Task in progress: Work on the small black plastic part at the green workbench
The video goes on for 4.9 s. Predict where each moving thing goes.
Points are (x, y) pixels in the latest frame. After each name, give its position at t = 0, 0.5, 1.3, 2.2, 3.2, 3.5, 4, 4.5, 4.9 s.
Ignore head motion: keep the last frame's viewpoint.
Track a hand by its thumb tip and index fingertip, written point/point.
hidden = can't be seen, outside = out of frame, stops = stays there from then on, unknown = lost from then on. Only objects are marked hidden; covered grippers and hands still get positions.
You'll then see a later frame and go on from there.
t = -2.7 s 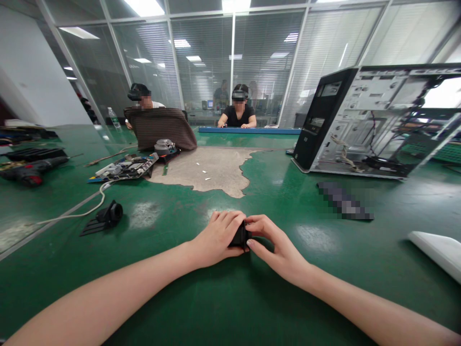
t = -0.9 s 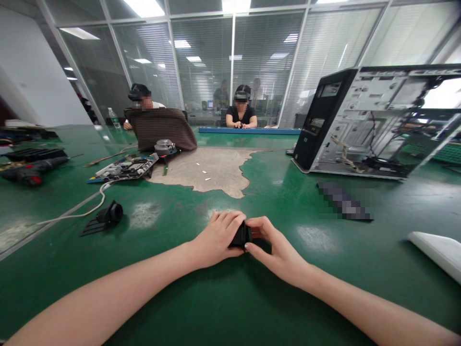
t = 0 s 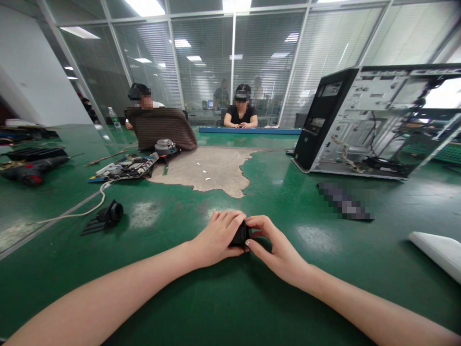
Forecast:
black plastic housing: (238, 235) (238, 235) (238, 235) (238, 235) (238, 235) (238, 235) (237, 235) (229, 224) (228, 225)
black plastic ring nut: (248, 235) (248, 235) (248, 235) (248, 235) (248, 235) (249, 235) (249, 235) (261, 242) (266, 248)
left hand: (245, 248)/(249, 219) (245, 249)/(249, 220) (244, 248)/(249, 219) (244, 248)/(248, 219) (244, 249)/(249, 220) (243, 248)/(249, 219) (245, 249)/(248, 219) (238, 237)/(236, 214) (241, 240)/(235, 214)
right hand: (250, 241)/(246, 228) (251, 242)/(247, 232) (249, 241)/(245, 226) (250, 243)/(245, 226) (251, 240)/(247, 229) (251, 244)/(246, 227) (251, 239)/(245, 224) (252, 245)/(252, 219) (262, 260)/(257, 234)

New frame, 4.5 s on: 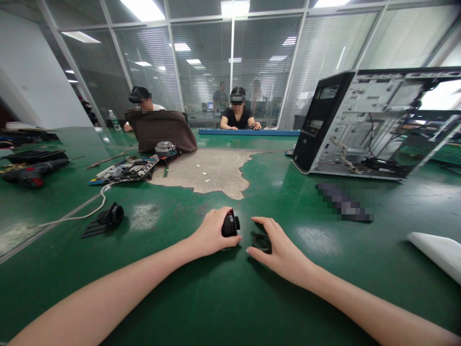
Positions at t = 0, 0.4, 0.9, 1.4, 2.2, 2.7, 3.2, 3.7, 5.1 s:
black plastic housing: (230, 226) (229, 226) (239, 240) (246, 253) (189, 290) (126, 284) (61, 278) (195, 230) (250, 225)
black plastic ring nut: (261, 243) (266, 249) (265, 251) (262, 255) (208, 283) (150, 277) (85, 270) hidden (258, 224)
left hand: (239, 239)/(236, 216) (241, 242)/(235, 216) (244, 260)/(250, 226) (249, 268)/(263, 241) (187, 304)/(193, 293) unknown
right hand: (253, 247)/(252, 221) (262, 261)/(257, 236) (269, 262)/(257, 237) (269, 266)/(257, 237) (245, 319)/(227, 267) (49, 331)/(81, 283) (57, 310)/(101, 246) (197, 228)/(204, 219) (260, 226)/(260, 221)

